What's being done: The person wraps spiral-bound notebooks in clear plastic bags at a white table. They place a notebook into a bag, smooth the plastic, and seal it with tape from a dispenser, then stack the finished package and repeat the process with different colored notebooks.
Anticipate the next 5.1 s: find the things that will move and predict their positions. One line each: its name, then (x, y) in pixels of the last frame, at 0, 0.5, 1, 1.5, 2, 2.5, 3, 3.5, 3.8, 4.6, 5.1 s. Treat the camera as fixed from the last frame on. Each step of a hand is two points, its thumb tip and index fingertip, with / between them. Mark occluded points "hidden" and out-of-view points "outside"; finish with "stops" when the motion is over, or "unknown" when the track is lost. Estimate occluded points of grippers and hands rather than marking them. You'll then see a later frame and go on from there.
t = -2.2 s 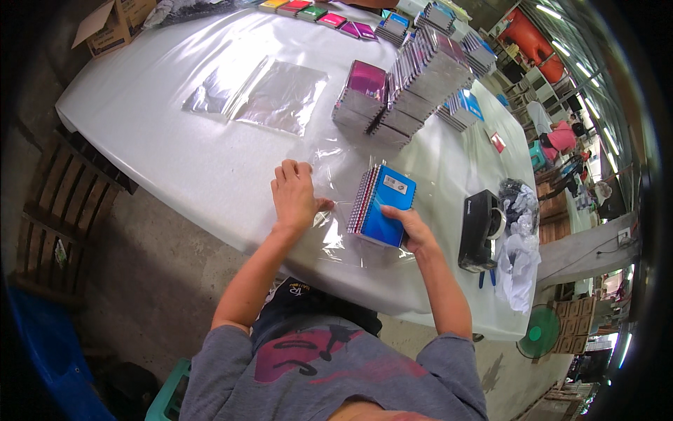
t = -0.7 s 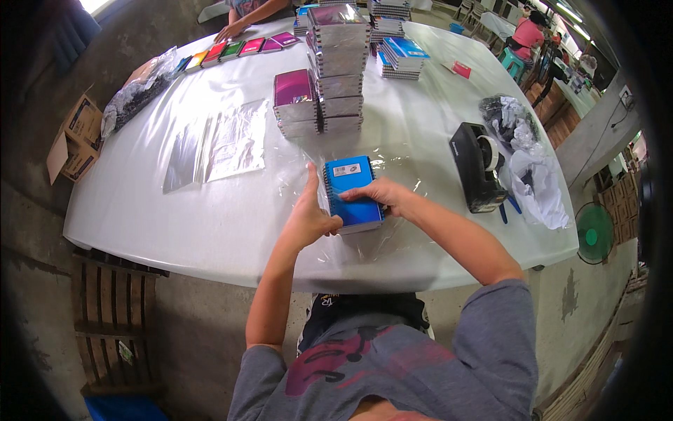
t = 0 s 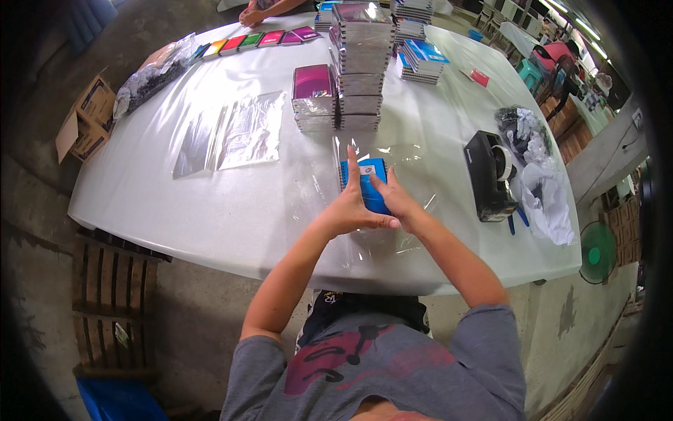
clear plastic wrapping sheet: (373, 198) (377, 199) (378, 201) (388, 200) (390, 196) (384, 194) (379, 194) (375, 191) stops
left hand: (396, 226)/(342, 149) (352, 212)/(358, 179) (369, 223)/(366, 185) (375, 222)/(365, 181) (375, 222)/(366, 183) (374, 220)/(375, 175) (369, 221)/(384, 181) (372, 224)/(378, 182) (374, 223)/(379, 185) (388, 222)/(377, 176) (389, 227)/(368, 167)
right hand: (364, 178)/(391, 172) (365, 189)/(388, 159) (368, 185)/(382, 163) (411, 228)/(426, 209) (418, 206)/(441, 184) (411, 207)/(415, 188) (379, 223)/(375, 198) (376, 149)/(373, 148) (389, 162)/(366, 131) (384, 193)/(378, 184) (380, 202)/(361, 181)

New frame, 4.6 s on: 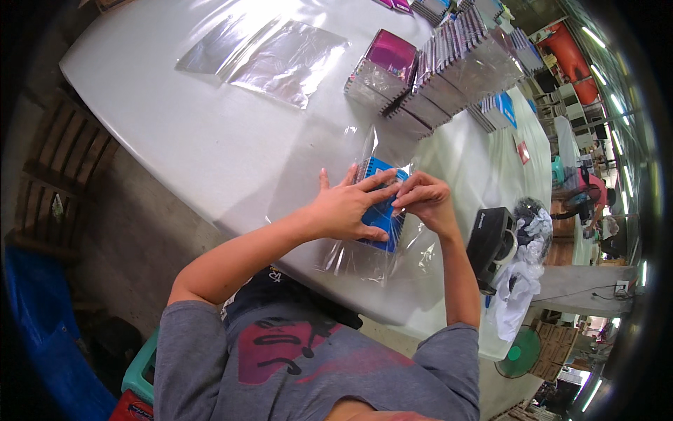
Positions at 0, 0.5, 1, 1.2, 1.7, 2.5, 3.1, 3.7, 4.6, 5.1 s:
clear plastic wrapping sheet: (383, 206) (382, 207) (379, 207) (380, 206) (376, 207) (375, 207) (375, 208) (379, 207) (398, 197) (385, 198)
left hand: (383, 243)/(397, 189) (381, 248)/(394, 176) (370, 205)/(382, 182) (368, 213)/(382, 183) (362, 208)/(375, 179) (362, 208)/(375, 179) (363, 209)/(375, 179) (366, 210)/(378, 176) (404, 246)/(372, 148) (384, 241)/(367, 170)
right hand: (395, 212)/(396, 202) (386, 218)/(382, 188) (377, 223)/(381, 144) (370, 236)/(376, 155) (473, 284)/(495, 275) (493, 290)/(490, 285) (485, 290)/(495, 283) (372, 189)/(400, 134) (375, 231)/(433, 185) (350, 232)/(388, 196)

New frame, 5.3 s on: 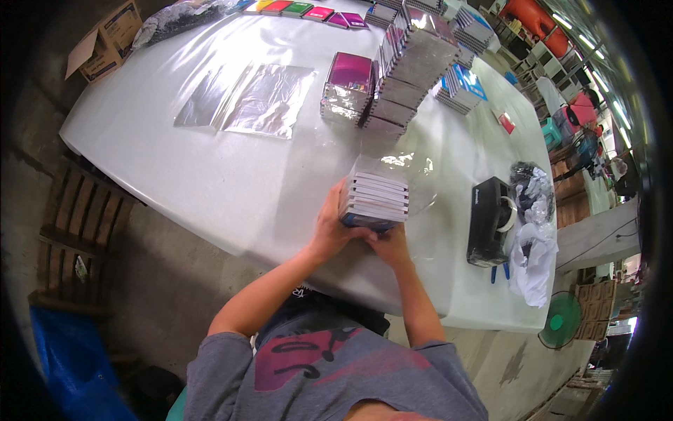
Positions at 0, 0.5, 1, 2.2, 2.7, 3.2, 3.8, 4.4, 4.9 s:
clear plastic wrapping sheet: (375, 197) (374, 206) (376, 205) (376, 207) stops
left hand: (374, 237)/(350, 180) (356, 237)/(374, 208) (345, 253)/(383, 239) (356, 242)/(379, 198) (335, 246)/(376, 209) (328, 234)/(373, 209) (329, 230)/(379, 212) (328, 240)/(380, 221) (329, 236)/(379, 219)
right hand: (357, 240)/(376, 200) (383, 239)/(408, 202) (381, 232)/(380, 209) (379, 243)/(381, 208) (509, 250)/(512, 249) (510, 257)/(505, 254) (501, 274)/(504, 272) (376, 190)/(380, 125) (387, 197)/(391, 133)

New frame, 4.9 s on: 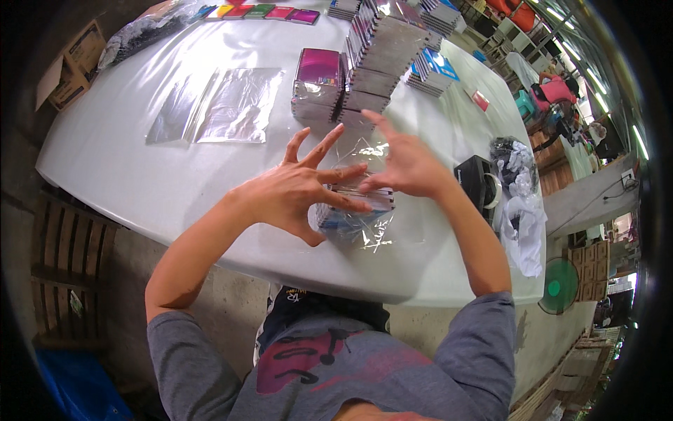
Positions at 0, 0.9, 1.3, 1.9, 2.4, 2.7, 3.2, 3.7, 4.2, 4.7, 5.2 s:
clear plastic wrapping sheet: (357, 204) (356, 194) (357, 187) (356, 193) (364, 196) stops
left hand: (317, 235)/(365, 212) (372, 191)/(349, 146) (374, 145)/(374, 141) (364, 177)/(359, 160) (357, 209)/(373, 172) (346, 214)/(369, 199) (345, 217)/(368, 200) (344, 215)/(366, 200) (345, 215)/(370, 201) (357, 216)/(364, 188) (347, 223)/(371, 191)
right hand: (371, 189)/(367, 124) (378, 183)/(378, 161) (375, 177)/(373, 149) (375, 178)/(372, 169) (393, 213)/(378, 207) (461, 218)/(462, 200) (498, 224)/(492, 229) (496, 254)/(492, 250) (493, 240)/(489, 237) (373, 204)/(356, 214) (367, 211)/(354, 222)

